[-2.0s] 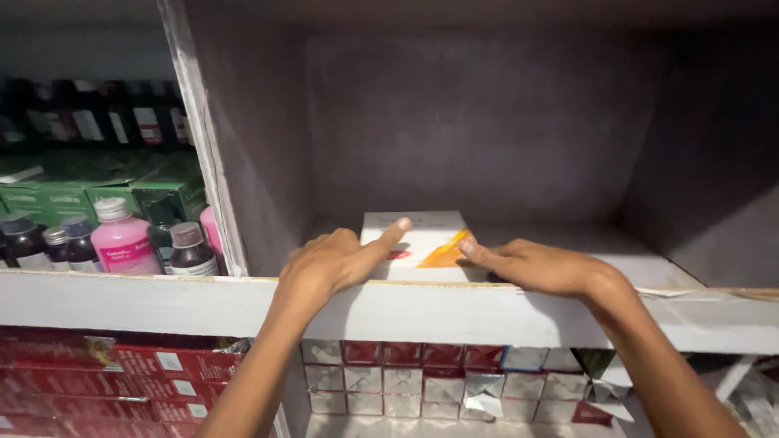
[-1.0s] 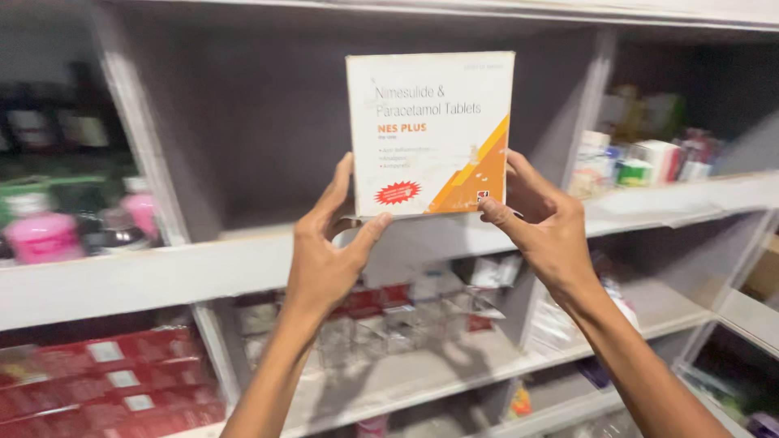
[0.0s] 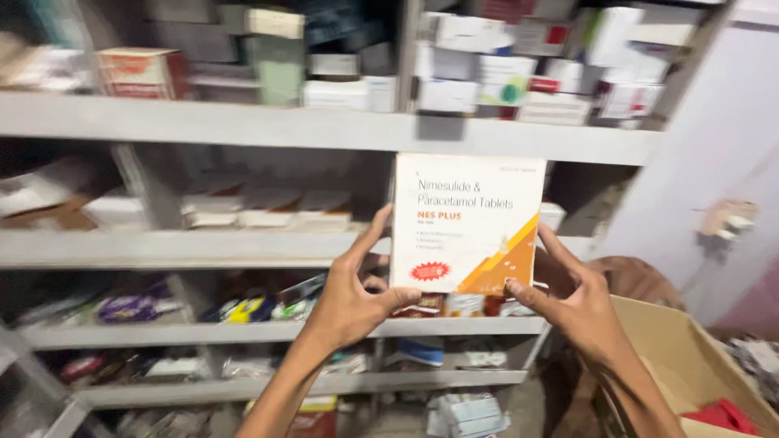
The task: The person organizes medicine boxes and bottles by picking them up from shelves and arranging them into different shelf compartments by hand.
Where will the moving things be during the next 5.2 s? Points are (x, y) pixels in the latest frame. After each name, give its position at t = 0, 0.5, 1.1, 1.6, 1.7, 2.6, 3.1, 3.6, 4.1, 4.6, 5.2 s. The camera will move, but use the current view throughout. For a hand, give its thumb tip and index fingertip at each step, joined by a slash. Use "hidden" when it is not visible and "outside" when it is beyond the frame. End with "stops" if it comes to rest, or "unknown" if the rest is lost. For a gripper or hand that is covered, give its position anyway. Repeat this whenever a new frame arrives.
white and orange NES PLUS box: (466, 225) (580, 228) (544, 221) (535, 215) (535, 215) (534, 202) stops
left hand: (421, 295)/(386, 205) (555, 254)/(536, 204) (559, 223)/(535, 203) (562, 223)/(540, 211) (564, 225)/(547, 212) (550, 215)/(541, 181) (579, 117)/(550, 116) (411, 113)/(391, 124) outside outside (238, 194)/(232, 200)
right hand: (513, 291)/(539, 230) (616, 249)/(628, 223) (583, 238)/(579, 217) (578, 227)/(568, 215) (572, 232)/(574, 212) (574, 213)/(586, 193) (589, 141)/(570, 135) (497, 84)/(446, 87) outside outside (298, 188)/(311, 189)

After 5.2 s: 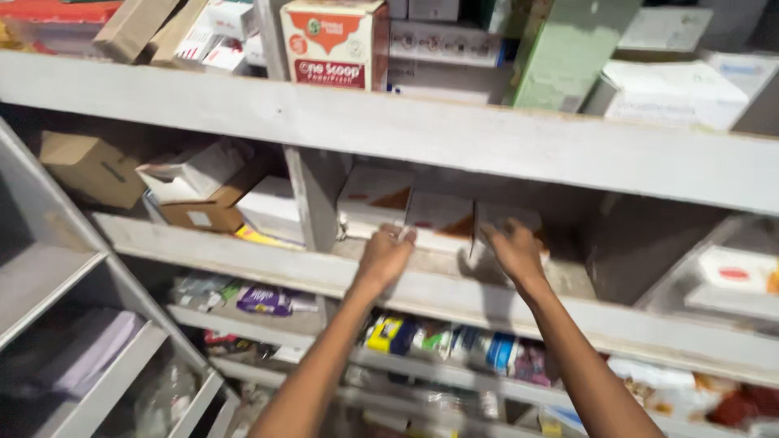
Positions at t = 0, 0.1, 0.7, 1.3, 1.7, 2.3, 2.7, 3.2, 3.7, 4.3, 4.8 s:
white and orange NES PLUS box: (502, 237) (502, 237) (500, 239) (510, 242) (554, 315) outside outside outside outside outside (758, 273)
left hand: (414, 236)/(398, 235) (434, 232)/(419, 230) (495, 258)/(460, 246) (496, 252)/(473, 243) (547, 342)/(502, 307) outside/(772, 417) outside outside outside outside (778, 316)/(719, 257)
right hand: (487, 230)/(499, 228) (507, 233)/(520, 235) (522, 256)/(514, 261) (546, 265)/(546, 245) (597, 337)/(575, 313) outside outside outside outside outside outside

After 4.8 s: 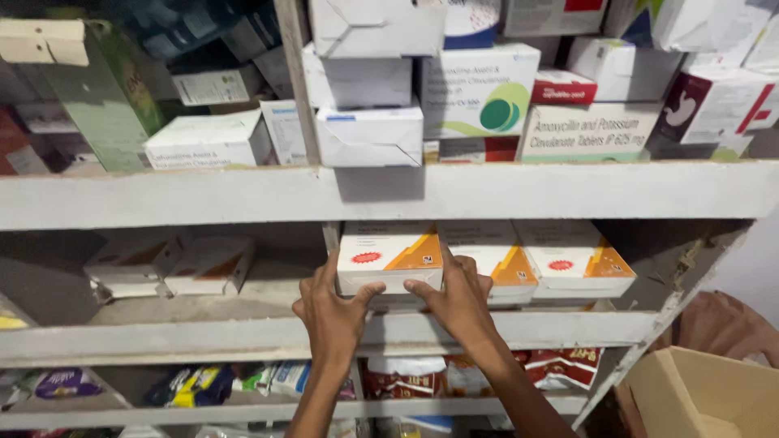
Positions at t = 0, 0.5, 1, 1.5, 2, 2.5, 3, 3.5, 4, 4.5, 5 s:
white and orange NES PLUS box: (209, 265) (209, 265) (209, 265) (203, 265) (219, 267) (219, 276) (196, 278) (213, 299) (439, 337) (499, 290) (489, 259)
left hand: (383, 291)/(340, 250) (337, 296)/(300, 279) (172, 308)/(145, 305) (185, 287)/(176, 278) (185, 289)/(170, 278) (207, 296)/(186, 290) (157, 296)/(156, 270) (191, 363)/(161, 306) (416, 420)/(367, 339) (488, 343)/(448, 286) (452, 299)/(405, 262)
right hand: (406, 290)/(436, 243) (369, 300)/(394, 255) (207, 310)/(208, 297) (212, 283)/(240, 277) (233, 283)/(256, 267) (230, 287)/(253, 290) (210, 266)/(248, 276) (210, 326)/(276, 301) (481, 427)/(510, 337) (523, 331)/(539, 291) (501, 286)/(569, 248)

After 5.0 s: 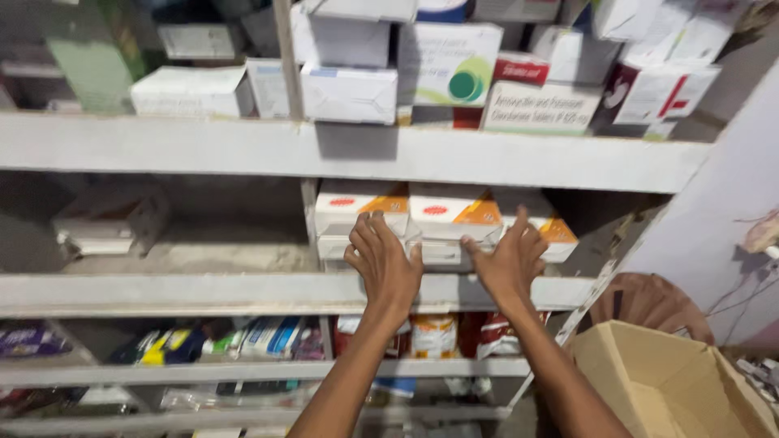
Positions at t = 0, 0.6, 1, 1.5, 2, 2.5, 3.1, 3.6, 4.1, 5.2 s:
white and orange NES PLUS box: (110, 214) (110, 214) (110, 214) (113, 230) (112, 227) (176, 250) (138, 232) (220, 250) (505, 261) (535, 228)
white and orange NES PLUS box with loose flap: (105, 245) (105, 245) (105, 245) (110, 249) (98, 250) (154, 275) (168, 257) stops
left hand: (419, 250)/(377, 214) (193, 273)/(153, 259) (86, 245)/(46, 245) (104, 255)/(65, 236) (60, 238)/(42, 233) (127, 236)/(137, 270) (106, 215)/(107, 229) (160, 253)/(159, 222) (483, 340)/(425, 230) (520, 251)/(492, 225)
right hand: (464, 241)/(524, 208) (222, 280)/(226, 262) (106, 250)/(123, 240) (122, 258)/(159, 246) (151, 255)/(167, 258) (210, 263)/(228, 263) (122, 224)/(154, 215) (235, 308)/(270, 241) (541, 331)/(553, 291) (557, 235)/(572, 232)

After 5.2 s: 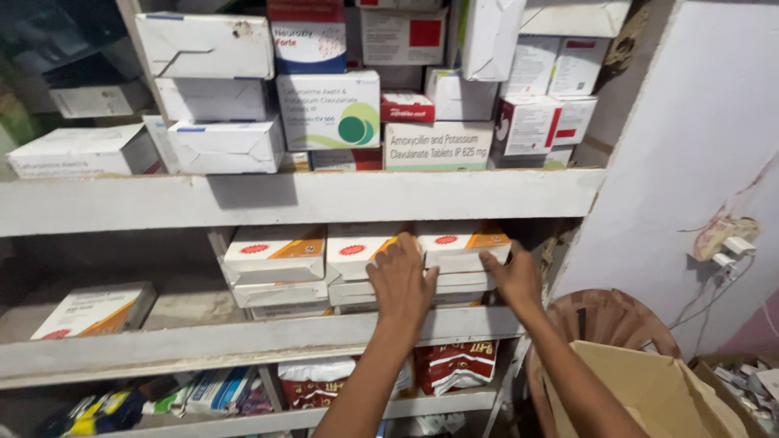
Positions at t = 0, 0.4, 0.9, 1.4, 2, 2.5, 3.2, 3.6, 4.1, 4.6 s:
white and orange NES PLUS box with loose flap: (97, 311) (97, 311) (97, 311) (97, 311) (120, 300) (82, 281) (70, 320) (188, 383) (449, 394) (505, 301)
left hand: (437, 271)/(406, 247) (411, 278)/(362, 239) (348, 283)/(322, 253) (78, 292)/(58, 288) (90, 304)/(78, 336) (49, 315)/(30, 276) (31, 391)/outside outside/(124, 363) outside/(384, 364) (510, 397)/(429, 279)
right hand: (479, 252)/(497, 247) (459, 257)/(511, 225) (401, 259)/(436, 216) (119, 300)/(144, 283) (123, 315)/(163, 324) (98, 299)/(140, 267) (92, 338)/(136, 294) (243, 383)/(251, 364) (505, 435)/(500, 348) (568, 323)/(564, 279)

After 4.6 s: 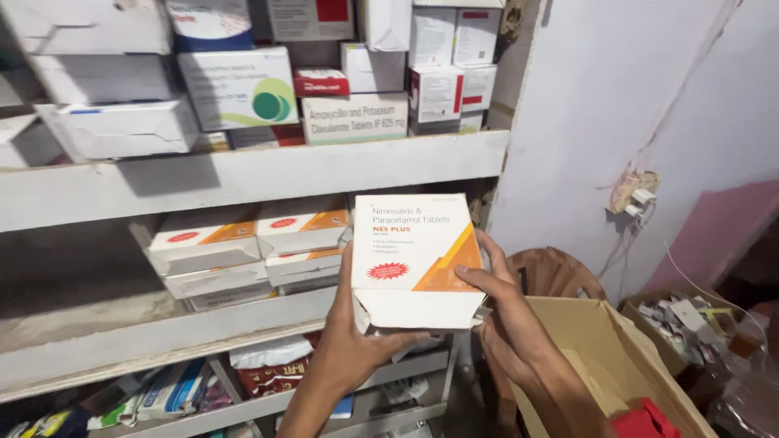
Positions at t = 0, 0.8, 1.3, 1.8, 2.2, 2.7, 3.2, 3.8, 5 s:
white and orange NES PLUS box with loose flap: (415, 255) (521, 215) (515, 208) (500, 218) (504, 206) (538, 241) (502, 232) (482, 218) (439, 226)
left hand: (423, 338)/(347, 244) (539, 296)/(456, 212) (511, 239)/(432, 223) (507, 233)/(449, 231) (524, 238)/(461, 223) (532, 261)/(509, 251) (483, 261)/(476, 254) (467, 243)/(461, 236) (473, 224)/(459, 212)
right hand: (463, 265)/(468, 232) (550, 270)/(552, 194) (546, 256)/(562, 175) (609, 228)/(547, 212) (573, 204)/(529, 197) (555, 244)/(556, 231) (495, 260)/(533, 242) (479, 243)/(508, 226) (429, 254)/(426, 234)

